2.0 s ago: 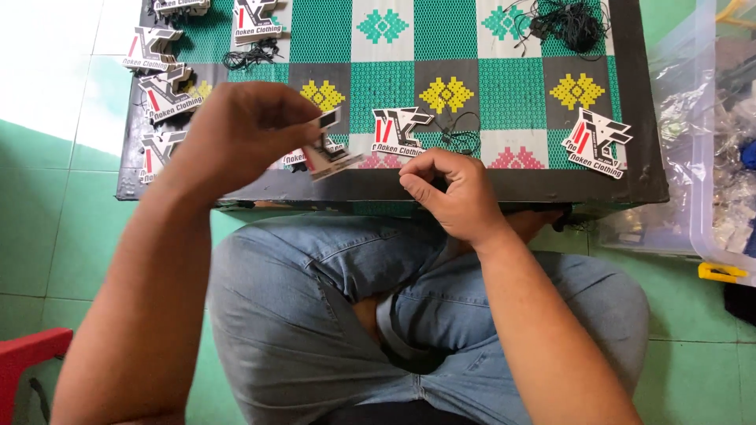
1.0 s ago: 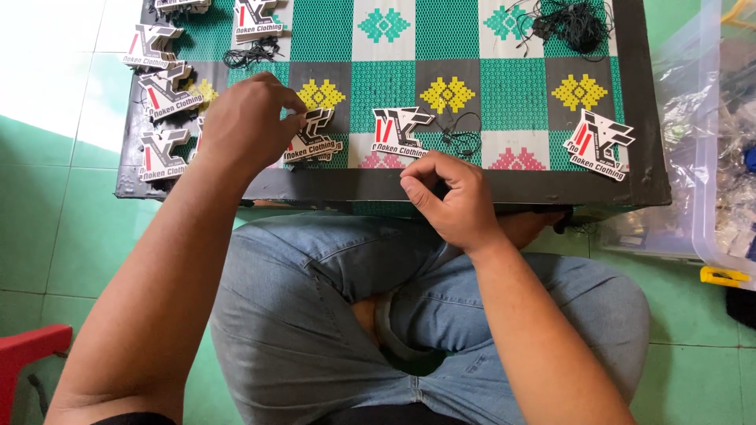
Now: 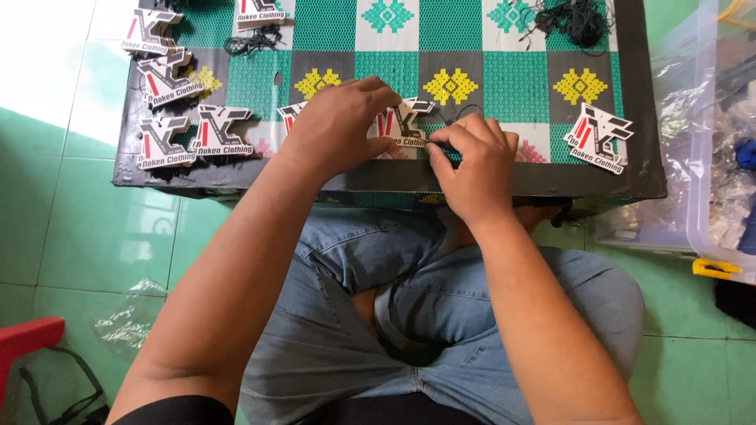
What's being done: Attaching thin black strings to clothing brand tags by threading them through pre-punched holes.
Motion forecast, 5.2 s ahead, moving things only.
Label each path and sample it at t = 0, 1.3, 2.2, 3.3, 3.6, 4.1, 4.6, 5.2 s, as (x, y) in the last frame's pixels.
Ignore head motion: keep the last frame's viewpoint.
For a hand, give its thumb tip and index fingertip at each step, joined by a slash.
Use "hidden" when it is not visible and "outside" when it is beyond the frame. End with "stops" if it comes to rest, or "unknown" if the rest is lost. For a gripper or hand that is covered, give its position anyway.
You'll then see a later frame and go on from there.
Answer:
left hand: (394, 145)/(398, 99) (403, 122)/(397, 114) stops
right hand: (429, 144)/(433, 141) (530, 107)/(526, 111) (516, 59)/(513, 56) (511, 125)/(513, 111) (478, 144)/(477, 134) (490, 123)/(494, 125) (487, 134)/(492, 134) (474, 135)/(478, 135)

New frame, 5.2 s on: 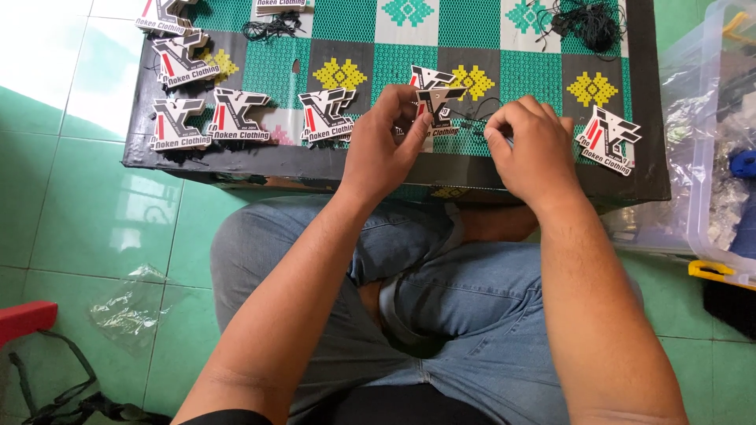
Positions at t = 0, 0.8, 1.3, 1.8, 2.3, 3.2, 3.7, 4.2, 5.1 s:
white logo clothing tag: (437, 110) (436, 110) (439, 116) (439, 120) (439, 122) (437, 131) (441, 137) (442, 130) (442, 122)
thin black string: (478, 122) (477, 120) (468, 117) (466, 107) (475, 106) (456, 125) (458, 134) (471, 121) (488, 124)
left hand: (424, 117)/(421, 99) (423, 117)/(422, 99) (431, 125)/(426, 108) (434, 126)/(431, 116) (436, 128)/(438, 116) (437, 136)/(453, 127) (441, 142)/(454, 136) (438, 135)/(445, 131) (429, 120)/(437, 120)
right hand: (489, 133)/(492, 133) (490, 131)/(490, 132) (469, 125)/(467, 131) (465, 119)/(461, 124) (461, 120)/(458, 116) (458, 125)/(456, 118) (460, 135)/(463, 136) (494, 123)/(496, 124) (520, 118)/(525, 117)

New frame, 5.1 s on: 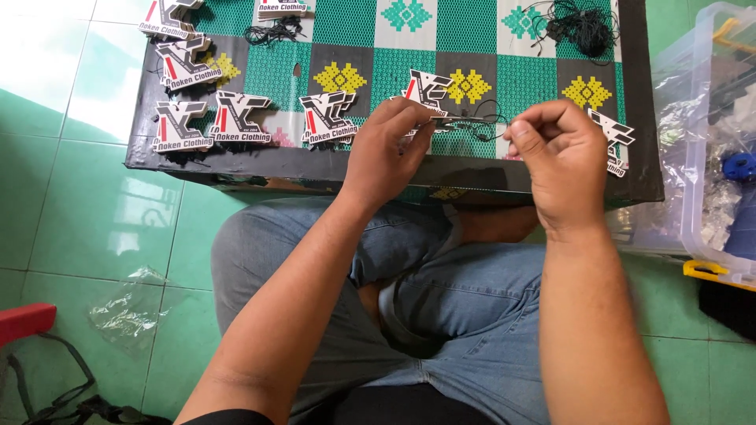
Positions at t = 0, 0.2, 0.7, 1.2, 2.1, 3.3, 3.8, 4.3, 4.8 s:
white logo clothing tag: (439, 125) (451, 132) (425, 115) (420, 109) (328, 108) (338, 115) (340, 118) (338, 124) (337, 124)
thin black string: (484, 128) (495, 116) hidden hidden hidden hidden hidden hidden hidden
left hand: (427, 124)/(435, 123) (438, 135)/(434, 135) (410, 118)/(418, 115) (405, 112)/(411, 100) (305, 110)/(297, 95) (324, 146)/(327, 91) (329, 145)/(336, 96) (330, 158)/(331, 93) (320, 160)/(330, 100)
right hand: (515, 122)/(520, 120) (520, 97)/(528, 99) (428, 141)/(434, 131) (410, 144)/(416, 137) (411, 148)/(410, 147) (362, 154)/(361, 108) (360, 145)/(350, 122) (358, 149)/(344, 106) (351, 147)/(345, 114)

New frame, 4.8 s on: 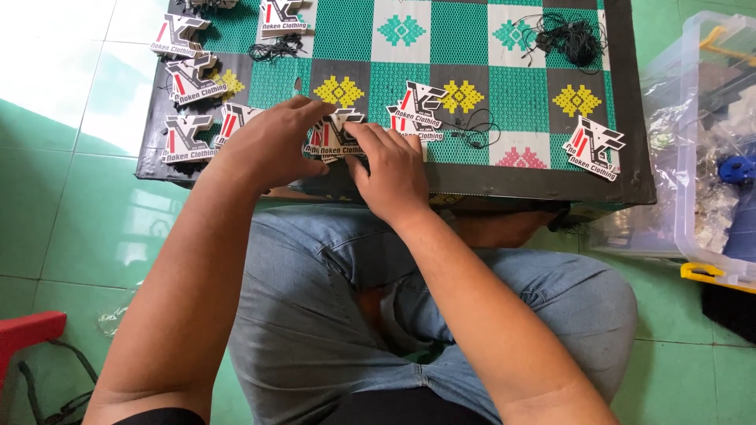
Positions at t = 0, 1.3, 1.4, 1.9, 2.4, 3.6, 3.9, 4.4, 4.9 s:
white logo clothing tag: (419, 105) (419, 105) (419, 105) (419, 105) (422, 108) (441, 125) (442, 116) (429, 113) (454, 148)
thin black string: hidden hidden hidden hidden (459, 133) (510, 95) (518, 89) (472, 130) hidden
left hand: (320, 169)/(330, 111) (333, 162)/(341, 106) (331, 161)/(339, 106) (350, 150)/(348, 87) (420, 134)/(422, 78) (432, 107)/(440, 116) (434, 100)/(443, 108) (412, 92)/(435, 97) (454, 137)/(455, 132)
right hand: (351, 156)/(344, 124) (350, 157)/(347, 131) (349, 156)/(346, 128) (426, 129)/(426, 111) (453, 133)/(460, 134) (527, 72)/(529, 67) (552, 56)/(550, 55) (491, 124)/(487, 121) (478, 147)/(475, 132)

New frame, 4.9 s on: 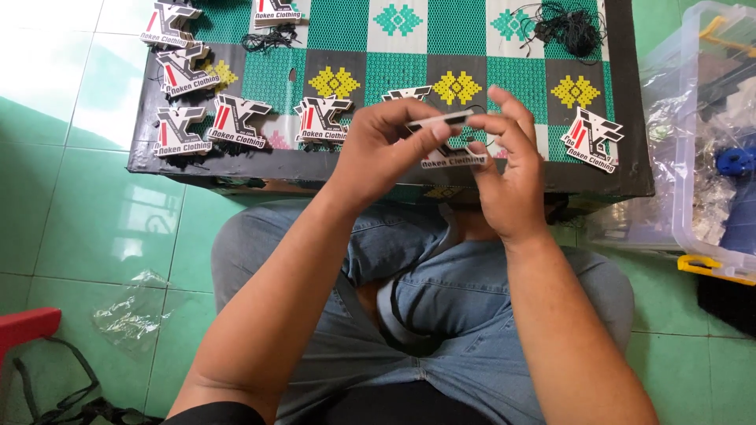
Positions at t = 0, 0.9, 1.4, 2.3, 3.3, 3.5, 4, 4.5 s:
white logo clothing tag: (449, 139) (449, 140) (456, 147) (421, 128) stops
thin black string: hidden hidden hidden (444, 114) (444, 118) (445, 118) (444, 129) (442, 133)
left hand: (448, 128)/(449, 123) (436, 126)/(442, 126) (439, 136)/(442, 132) (419, 127)/(414, 90) (425, 145)/(430, 104) (427, 144)/(432, 104) (426, 140)/(427, 99) (426, 143)/(423, 102)
right hand: (473, 139)/(470, 123) (462, 154)/(453, 157) (441, 158)/(435, 146) (455, 114)/(447, 114) (457, 115)/(447, 111) (455, 115)/(446, 111) (452, 131)/(446, 134) (452, 135)/(444, 141)

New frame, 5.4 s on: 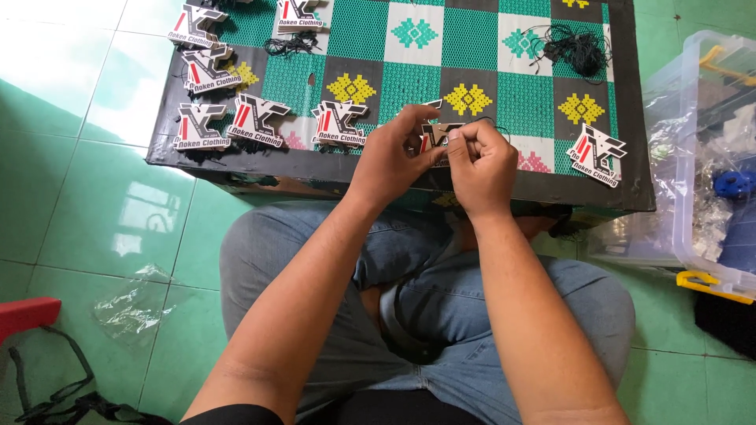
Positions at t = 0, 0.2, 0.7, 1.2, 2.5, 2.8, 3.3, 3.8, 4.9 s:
white logo clothing tag: (441, 142) (440, 143) (437, 143) (435, 142) (426, 139) (428, 139) (435, 147) (424, 140) (336, 108)
thin black string: (451, 133) (456, 128) (455, 128) (455, 130) (442, 138) (447, 138) (467, 134) (454, 133) hidden
left hand: (440, 153)/(436, 115) (437, 152)/(442, 118) (435, 147)/(446, 110) (434, 146)/(446, 114) (425, 136)/(428, 105) (424, 135)/(427, 103) (434, 149)/(439, 122) (425, 135)/(426, 111) (330, 113)/(324, 91)
right hand: (459, 133)/(452, 143) (458, 129)/(462, 123) (467, 126)/(459, 107) (467, 123)/(461, 125) (454, 139)/(448, 142) (460, 132)/(457, 132) (491, 123)/(485, 122) (464, 130)/(462, 130) (435, 146)/(430, 143)

